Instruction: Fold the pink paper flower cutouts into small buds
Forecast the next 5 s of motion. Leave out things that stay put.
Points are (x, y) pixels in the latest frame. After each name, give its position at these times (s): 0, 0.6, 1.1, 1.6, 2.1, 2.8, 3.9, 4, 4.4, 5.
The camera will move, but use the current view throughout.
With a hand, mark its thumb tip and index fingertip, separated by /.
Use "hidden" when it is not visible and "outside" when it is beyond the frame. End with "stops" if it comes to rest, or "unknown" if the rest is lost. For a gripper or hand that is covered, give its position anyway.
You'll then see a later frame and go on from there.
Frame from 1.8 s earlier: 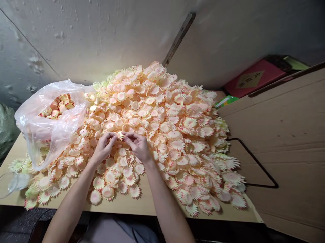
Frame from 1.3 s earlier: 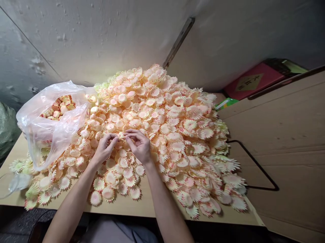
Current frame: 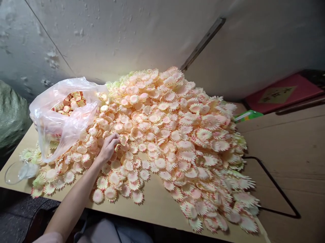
small stack of pink paper flower cutouts: (118, 140) (118, 139) (124, 139) (125, 137) (126, 136) (127, 137) (131, 139) (131, 139) (122, 137) (128, 139)
pink paper flower cutout: hidden hidden hidden hidden hidden hidden (135, 136) (135, 136) (153, 130) hidden
left hand: (118, 140)/(118, 144) (120, 138)/(120, 143) (123, 139)/(122, 142) (124, 138)/(122, 144) (124, 139)/(121, 144) (126, 140)/(122, 147) (129, 141)/(125, 148) (129, 141)/(124, 149) (123, 136)/(121, 143) (125, 139)/(123, 143)

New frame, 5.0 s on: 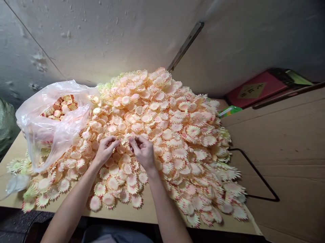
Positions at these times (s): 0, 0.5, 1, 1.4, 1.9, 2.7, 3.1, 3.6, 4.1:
left hand: (120, 141)/(118, 145) (122, 142)/(120, 141) (124, 144)/(121, 138) (124, 144)/(123, 144) (124, 144)/(124, 144) (120, 140)/(121, 143) (121, 139)/(120, 139) (124, 143)/(122, 142) (123, 143)/(122, 143)
right hand: (130, 140)/(130, 145) (124, 142)/(127, 150) (125, 141)/(125, 146) (124, 142)/(125, 148) (125, 143)/(125, 145) (149, 201)/(146, 197) (121, 138)/(123, 137) (123, 140)/(126, 139) (122, 143)/(128, 139)

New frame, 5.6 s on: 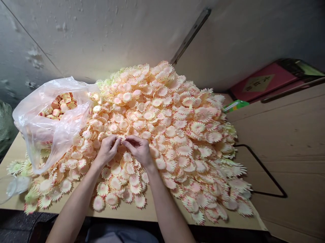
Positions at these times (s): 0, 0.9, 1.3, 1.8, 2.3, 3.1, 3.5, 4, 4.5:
small stack of pink paper flower cutouts: (121, 138) (119, 140) (115, 135) (123, 135) (123, 138) (124, 138) (125, 139) (124, 138) (117, 137)
left hand: (122, 139)/(120, 145) (117, 134)/(116, 139) (114, 134)/(118, 132) (121, 138)/(119, 132) (122, 142)/(120, 141) (121, 140)/(122, 138) (124, 144)/(124, 140) (122, 140)/(124, 139) (116, 133)/(115, 139)
right hand: (123, 143)/(123, 141) (122, 146)/(123, 147) (139, 134)/(138, 142) (127, 138)/(128, 138) (125, 143)/(124, 141) (125, 142)/(127, 139) (126, 142)/(129, 139) (126, 141)/(132, 142) (131, 146)/(141, 145)

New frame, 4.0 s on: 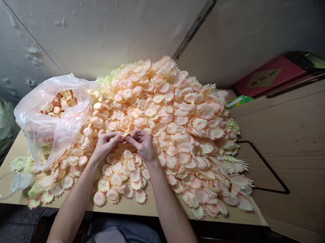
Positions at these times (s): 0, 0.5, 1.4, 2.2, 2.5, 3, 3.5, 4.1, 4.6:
small stack of pink paper flower cutouts: (124, 135) (117, 134) (124, 132) (117, 136) (120, 138) (127, 143) (126, 134) (126, 138) (118, 136)
left hand: (122, 136)/(124, 136) (116, 130)/(116, 136) (121, 134)/(124, 135) (117, 131)/(117, 135) (116, 133)/(119, 134) (125, 140)/(124, 140) (125, 138)/(122, 136) (124, 142)/(125, 142) (116, 132)/(121, 140)
right hand: (126, 138)/(132, 138) (132, 142)/(141, 142) (123, 138)/(122, 138) (132, 138)/(132, 141) (129, 135)/(129, 137) (135, 137)/(135, 141) (125, 137)/(130, 141) (135, 128)/(135, 132) (128, 139)/(122, 139)

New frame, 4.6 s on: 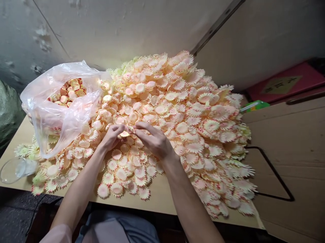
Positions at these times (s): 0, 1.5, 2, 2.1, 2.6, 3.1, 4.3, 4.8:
small stack of pink paper flower cutouts: (126, 130) (134, 130) (132, 128) (134, 128) (135, 130) (133, 126) (126, 124) (134, 127)
left hand: (126, 126)/(129, 134) (134, 129)/(129, 130) (133, 128)/(131, 133) (133, 128)/(131, 133) (136, 134)/(134, 131) (132, 129)/(131, 126) (128, 125)/(121, 123) (131, 128)/(131, 125)
right hand: (137, 134)/(131, 134) (136, 127)/(140, 127) (133, 130)/(138, 125) (134, 130)/(139, 125) (136, 129)/(141, 126) (143, 128)/(143, 127) (158, 126)/(152, 127) (132, 131)/(134, 127)

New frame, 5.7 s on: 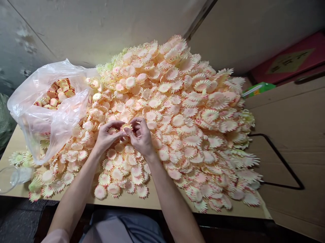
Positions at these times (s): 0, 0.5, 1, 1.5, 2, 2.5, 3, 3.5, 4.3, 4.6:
small stack of pink paper flower cutouts: (127, 126) (128, 130) (125, 128) (118, 124) (128, 127) (126, 128) (126, 124) (124, 127) stops
left hand: (128, 134)/(124, 125) (129, 136)/(126, 128) (122, 127)/(122, 129) (117, 121)/(112, 116) (127, 131)/(125, 123) (128, 134)/(123, 126) (123, 128)/(122, 123) (123, 132)/(124, 125) stops
right hand: (125, 129)/(130, 124) (124, 129)/(131, 127) (121, 136)/(129, 126) (125, 134)/(127, 126) (125, 130)/(131, 124) (126, 128)/(130, 125) (126, 130)/(131, 120) (125, 129)/(126, 130) (129, 127)/(126, 128) (128, 128)/(126, 126)

